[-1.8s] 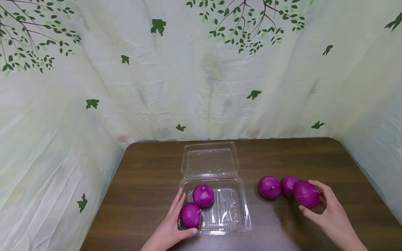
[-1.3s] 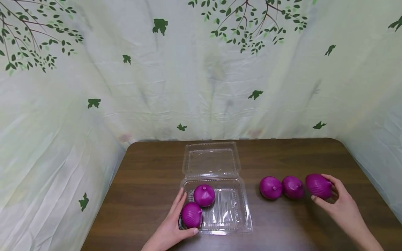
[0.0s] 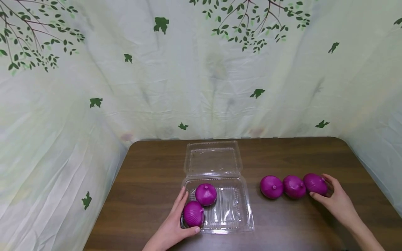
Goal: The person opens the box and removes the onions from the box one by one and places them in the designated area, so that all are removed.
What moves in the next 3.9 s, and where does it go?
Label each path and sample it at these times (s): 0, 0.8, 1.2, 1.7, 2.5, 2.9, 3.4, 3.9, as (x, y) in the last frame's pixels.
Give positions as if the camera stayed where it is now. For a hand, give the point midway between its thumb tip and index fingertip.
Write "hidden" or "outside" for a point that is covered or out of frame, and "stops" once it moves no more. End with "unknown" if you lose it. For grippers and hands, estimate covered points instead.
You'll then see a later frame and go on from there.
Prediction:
right hand: (311, 182) (292, 183) (265, 186) (234, 192) (206, 191) (198, 191) (199, 194) (201, 196)

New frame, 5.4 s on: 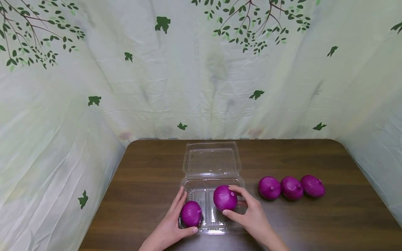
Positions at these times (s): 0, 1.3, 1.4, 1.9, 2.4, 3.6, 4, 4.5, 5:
purple onion: (225, 199) (265, 210) (267, 210) (274, 213) stops
right hand: (220, 200) (257, 209) (259, 210) (267, 211) (271, 211) (230, 209) (209, 213) (192, 208) (185, 210)

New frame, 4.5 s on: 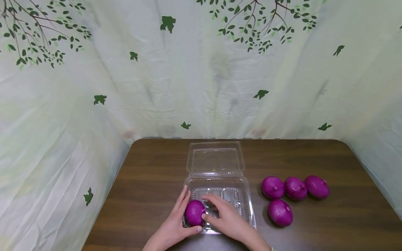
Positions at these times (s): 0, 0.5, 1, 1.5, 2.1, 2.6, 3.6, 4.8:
purple onion: (195, 213) (196, 212) (196, 212) (203, 206) (210, 207) (218, 209) (248, 212) (284, 211)
right hand: (195, 207) (188, 208) (187, 209) (193, 204) (200, 206) (209, 208) (244, 210) (280, 207)

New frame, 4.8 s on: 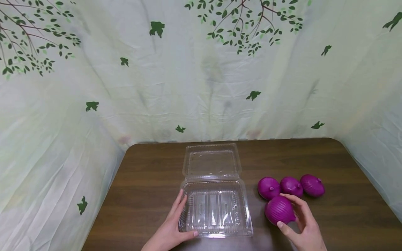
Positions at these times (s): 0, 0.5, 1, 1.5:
purple onion: (280, 211) (293, 211) (307, 213) (304, 214)
right hand: (275, 208) (286, 207) (298, 208) (296, 207)

